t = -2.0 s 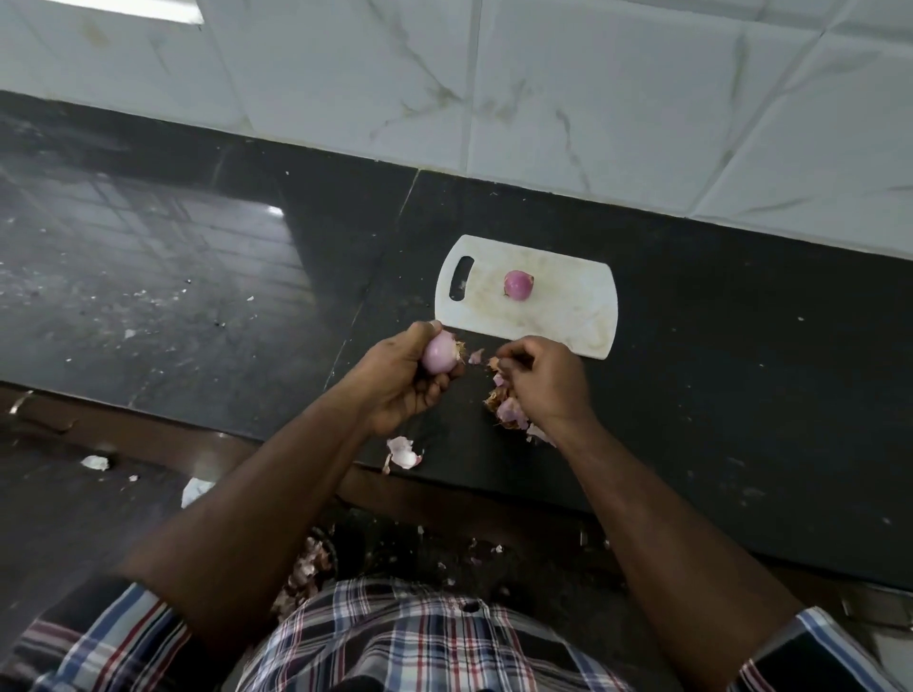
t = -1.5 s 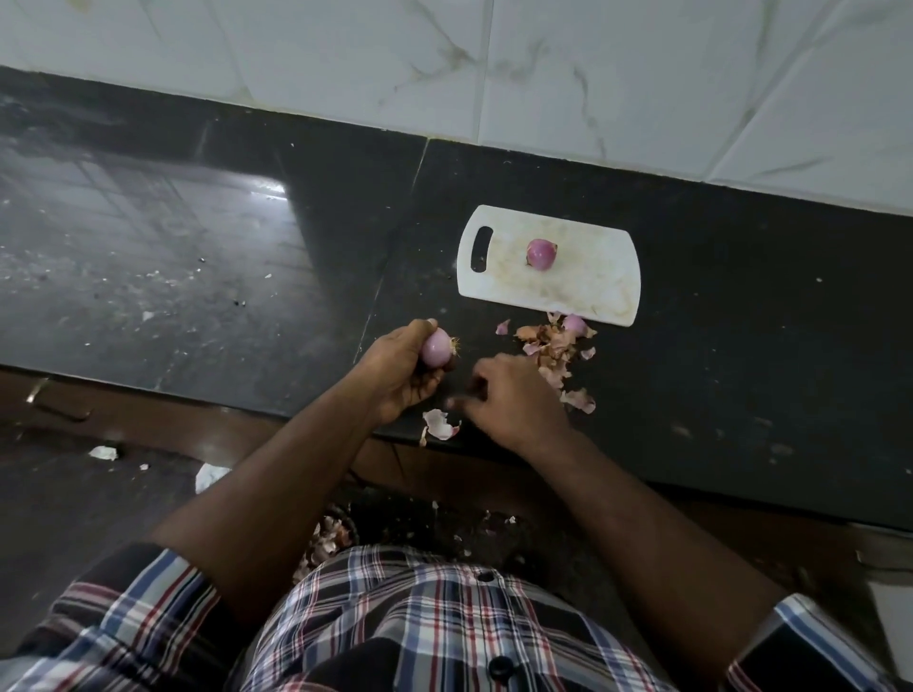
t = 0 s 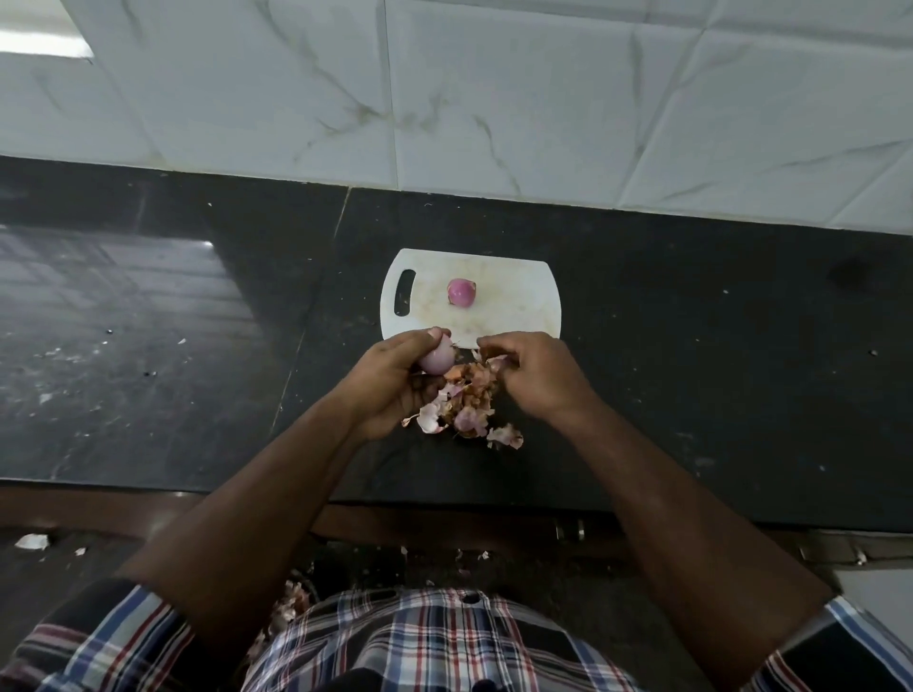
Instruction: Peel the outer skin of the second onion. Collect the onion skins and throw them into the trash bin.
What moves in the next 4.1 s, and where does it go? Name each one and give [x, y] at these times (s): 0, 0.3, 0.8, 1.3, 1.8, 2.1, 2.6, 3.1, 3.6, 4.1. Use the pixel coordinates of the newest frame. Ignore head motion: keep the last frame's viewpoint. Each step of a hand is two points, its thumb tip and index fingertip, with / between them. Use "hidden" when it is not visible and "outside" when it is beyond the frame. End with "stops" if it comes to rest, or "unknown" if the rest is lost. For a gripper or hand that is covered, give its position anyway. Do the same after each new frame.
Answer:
red onion: [437, 355] [443, 358] [438, 355] [434, 347] [428, 352] [431, 354] [436, 321] [476, 311] [469, 316] [469, 317]
left hand: [440, 333]/[454, 341] [444, 341]/[465, 340] [438, 347]/[455, 332] [437, 340]/[448, 326] [432, 348]/[445, 329] [438, 355]/[447, 333] [453, 330]/[439, 302] [477, 326]/[484, 296] [470, 336]/[465, 294] [446, 332]/[435, 307]
right hand: [488, 361]/[476, 345] [456, 368]/[481, 371] [485, 367]/[470, 357] [458, 365]/[455, 367] [453, 369]/[455, 346] [457, 358]/[468, 369] [488, 373]/[473, 355] [487, 368]/[483, 350] [467, 383]/[465, 360] [474, 366]/[483, 355]

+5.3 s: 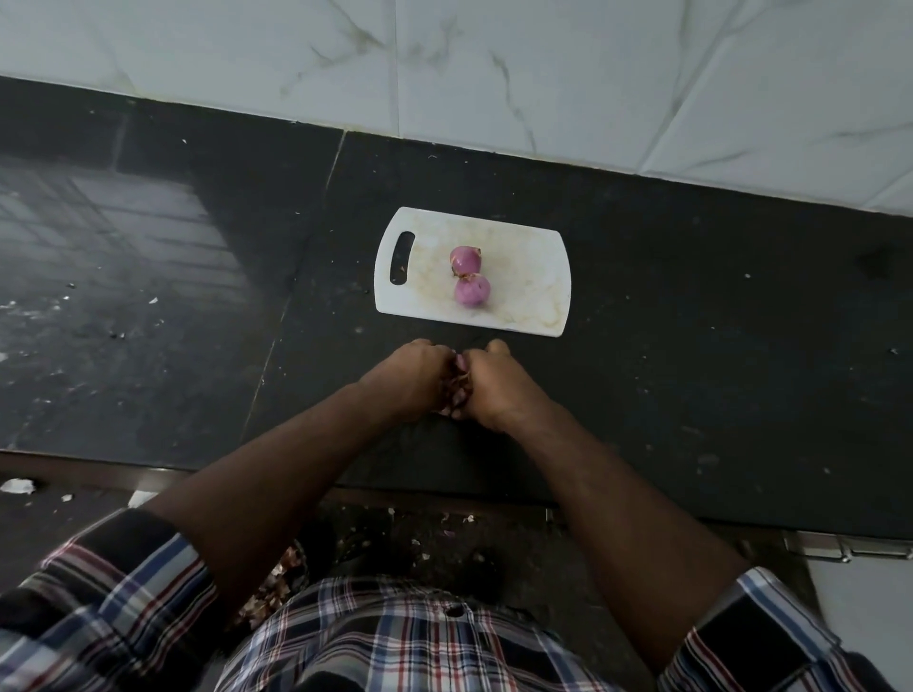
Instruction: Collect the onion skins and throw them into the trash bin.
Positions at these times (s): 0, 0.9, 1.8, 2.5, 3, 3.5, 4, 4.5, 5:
pile of onion skins: [456, 385] [455, 364] [400, 356] [347, 360] [334, 361] [283, 443] [360, 513] [354, 516] [351, 515]
small onion skin scrap: hidden hidden [507, 414] [428, 385] [432, 374] [385, 380] [354, 434] [368, 460] [368, 463]
left hand: [452, 391]/[449, 369] [448, 344]/[465, 363] [387, 332]/[417, 329] [334, 336]/[362, 334] [318, 336]/[351, 334] [263, 420]/[295, 412] [351, 494]/[373, 489] [346, 488]/[369, 493] [342, 482]/[370, 486]
right hand: [451, 405]/[459, 375] [438, 376]/[453, 343] [523, 372]/[543, 356] [432, 369]/[438, 336] [432, 372]/[450, 342] [381, 385]/[373, 357] [334, 417]/[311, 412] [402, 377]/[406, 352] [352, 449]/[361, 413]

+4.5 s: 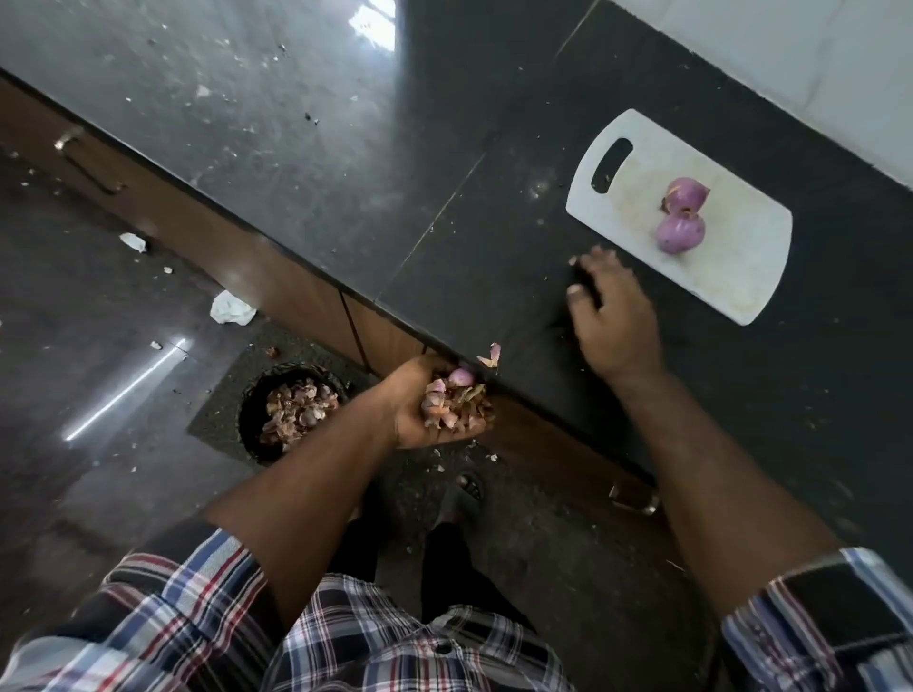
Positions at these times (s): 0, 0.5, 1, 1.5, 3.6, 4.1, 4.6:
pile of onion skins: [455, 401] [451, 398] [439, 389] [421, 376] [228, 398] stops
left hand: [458, 371]/[480, 387] [457, 364]/[481, 381] [441, 352]/[468, 373] [423, 335]/[451, 354] [242, 379]/[268, 371] [196, 357]/[216, 352] [52, 124]/[174, 174]
right hand: [576, 288]/[581, 266] [504, 335]/[515, 305] [502, 316]/[518, 289] [473, 231]/[500, 205] unknown

